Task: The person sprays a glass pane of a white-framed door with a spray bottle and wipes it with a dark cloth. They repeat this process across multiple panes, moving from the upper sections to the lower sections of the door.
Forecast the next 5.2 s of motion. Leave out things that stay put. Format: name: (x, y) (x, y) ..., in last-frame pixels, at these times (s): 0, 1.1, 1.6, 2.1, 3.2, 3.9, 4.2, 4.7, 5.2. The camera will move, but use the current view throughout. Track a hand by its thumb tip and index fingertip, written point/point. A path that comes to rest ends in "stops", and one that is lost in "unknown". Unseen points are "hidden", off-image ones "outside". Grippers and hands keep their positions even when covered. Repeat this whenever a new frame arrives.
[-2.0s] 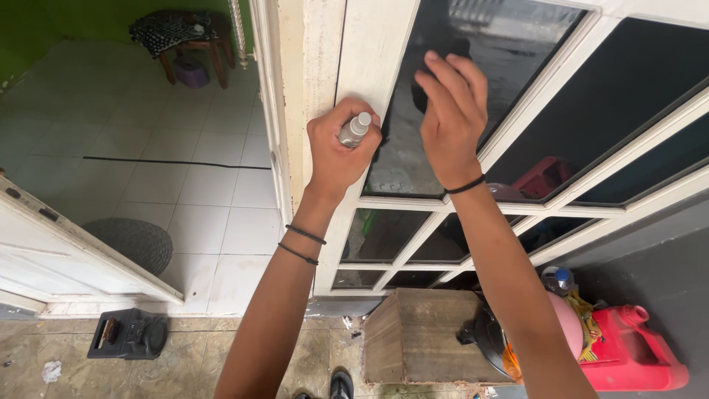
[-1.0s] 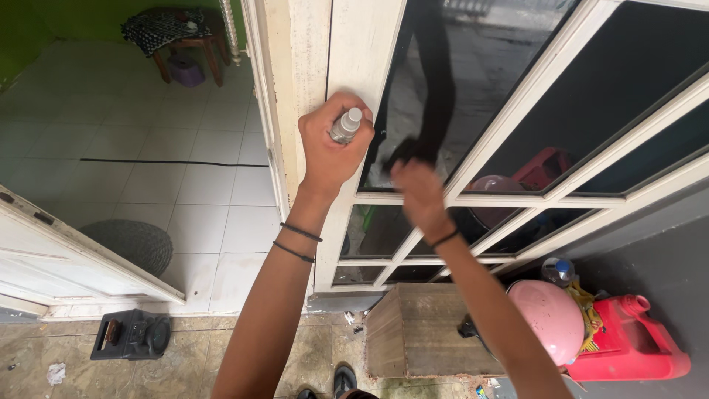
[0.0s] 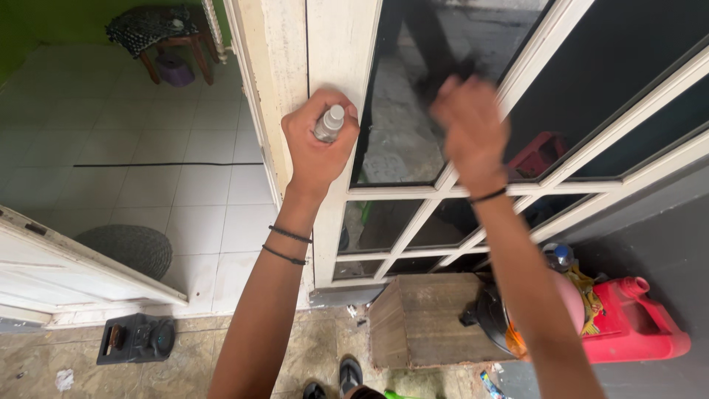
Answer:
small clear spray bottle: (329, 123) (327, 117) (333, 122) (389, 285) (351, 301) (364, 318) (389, 344) (464, 319) (493, 308)
dark cloth: (449, 89) (425, 168) (421, 241) (431, 290) (379, 306) (388, 313) (407, 313) (400, 176) (415, 169)
left hand: (351, 107)/(347, 111) (350, 103)/(347, 108) (354, 107)/(350, 111) (411, 285)/(418, 274) (370, 300)/(372, 293) (391, 309)/(387, 306) (402, 307)/(402, 307) (409, 183)/(408, 168) (418, 186)/(436, 163)
right hand: (444, 120)/(444, 109) (419, 187)/(410, 182) (433, 248)/(436, 242) (453, 299)/(448, 274) (388, 309)/(382, 293) (390, 321)/(380, 318) (403, 343)/(389, 325) (472, 330)/(452, 324) (500, 313)/(478, 313)

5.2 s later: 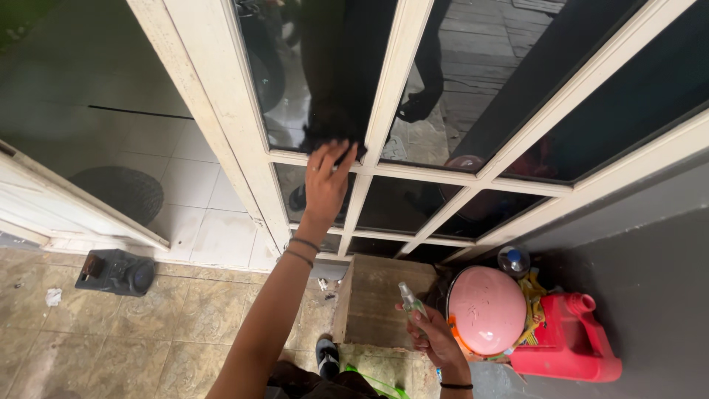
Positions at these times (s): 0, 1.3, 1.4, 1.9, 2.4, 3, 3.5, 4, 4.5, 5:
small clear spray bottle: (412, 303) (384, 271) (384, 273) (412, 234) (383, 155) (377, 161) stops
dark cloth: (336, 147) (339, 155) (333, 155) (286, 154) (276, 149) (270, 137) (283, 152) (277, 127) (272, 133) (288, 143)
left hand: (340, 166)/(356, 144) (339, 176)/(352, 157) (331, 174)/(345, 156) (302, 163)/(306, 146) (289, 163)/(292, 144) (278, 148)/(283, 128) (281, 160)/(290, 141) (286, 140)/(292, 119) (276, 146)/(286, 121) (292, 152)/(304, 130)
right hand: (414, 309)/(399, 306) (386, 277)/(373, 279) (387, 277)/(374, 279) (410, 238)/(397, 235) (364, 150)/(371, 152) (361, 148)/(371, 158) stops

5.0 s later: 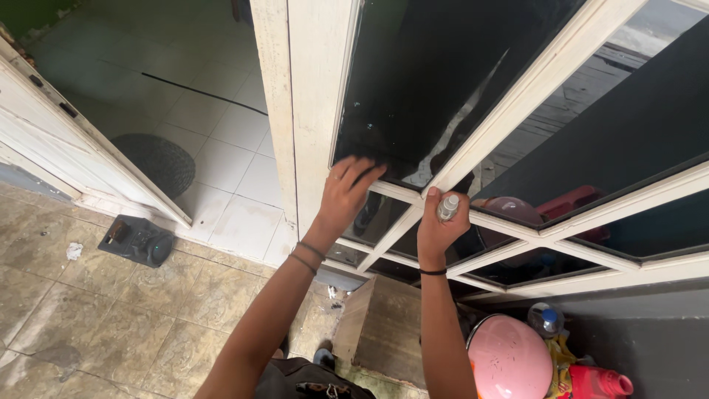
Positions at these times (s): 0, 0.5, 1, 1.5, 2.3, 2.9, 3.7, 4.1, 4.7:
dark cloth: (363, 168) (400, 107) (410, 88) (375, 160) (410, 153) (415, 50) (391, 13) (371, 132) outside
left hand: (363, 177)/(384, 159) (384, 125)/(409, 105) (385, 116)/(408, 95) (375, 175)/(396, 160) (406, 179)/(424, 162) (387, 69)/(405, 47) (364, 45)/(384, 14) (359, 140)/(378, 121) (497, 9)/outside

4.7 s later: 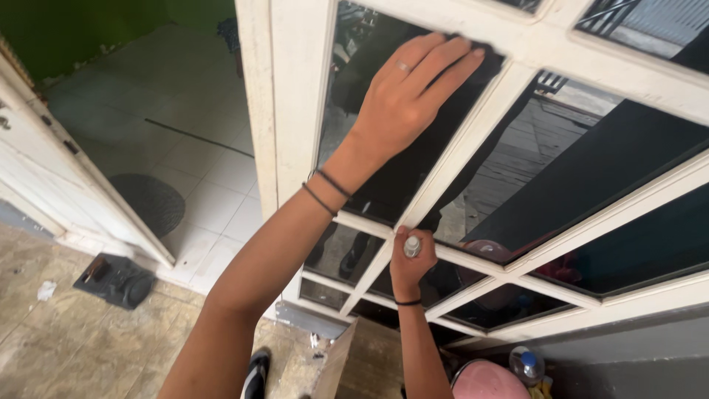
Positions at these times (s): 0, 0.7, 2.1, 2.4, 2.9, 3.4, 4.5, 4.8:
dark cloth: (471, 61) (430, 122) (436, 140) (390, 215) (449, 110) (390, 202) (413, 155) (368, 220)
left hand: (446, 79)/(474, 46) (421, 146)/(445, 124) (424, 160)/(447, 142) (389, 228)/(403, 214) (426, 131)/(452, 116) (390, 218)/(405, 207) (402, 172)/(425, 161) (368, 236)/(384, 223)

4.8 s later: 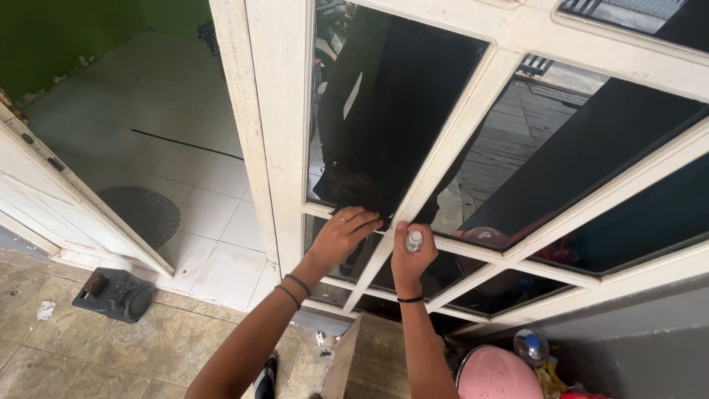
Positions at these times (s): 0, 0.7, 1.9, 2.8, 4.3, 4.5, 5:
dark cloth: (363, 217) (464, 55) (449, 83) (439, 73) (407, 119) (372, 196) (387, 146)
left hand: (365, 233)/(380, 220) (443, 78)/(469, 57) (429, 102)/(456, 89) (424, 99)/(447, 81) (389, 134)/(408, 124) (371, 206)/(389, 198) (373, 160)/(393, 150)

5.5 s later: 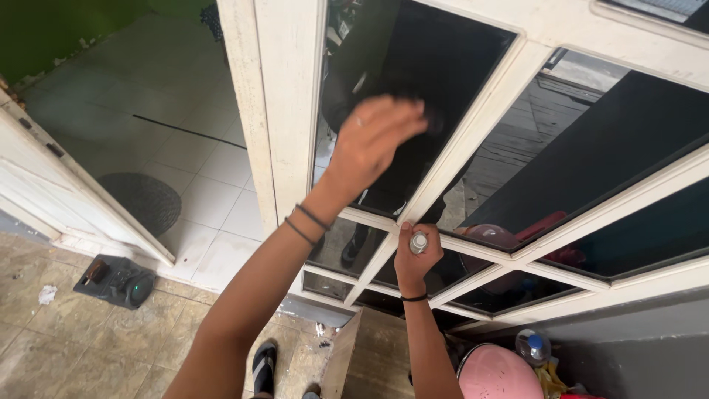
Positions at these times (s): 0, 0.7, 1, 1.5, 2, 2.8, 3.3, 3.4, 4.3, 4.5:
small clear spray bottle: (418, 243) (415, 239) (418, 241) (416, 240) (430, 240) (428, 238) (430, 247) stops
dark cloth: (415, 113) (384, 114) (405, 49) (345, 191) (399, 22) (324, 193) (335, 81) (330, 101) (389, 103) (372, 177)
left hand: (397, 132)/(418, 123) (368, 137)/(385, 125) (389, 71)/(405, 50) (352, 205)/(361, 194) (380, 39)/(394, 17) (330, 205)/(340, 193) (348, 110)/(360, 91) (347, 132)/(360, 116) (381, 133)/(398, 118) (373, 195)/(387, 184)

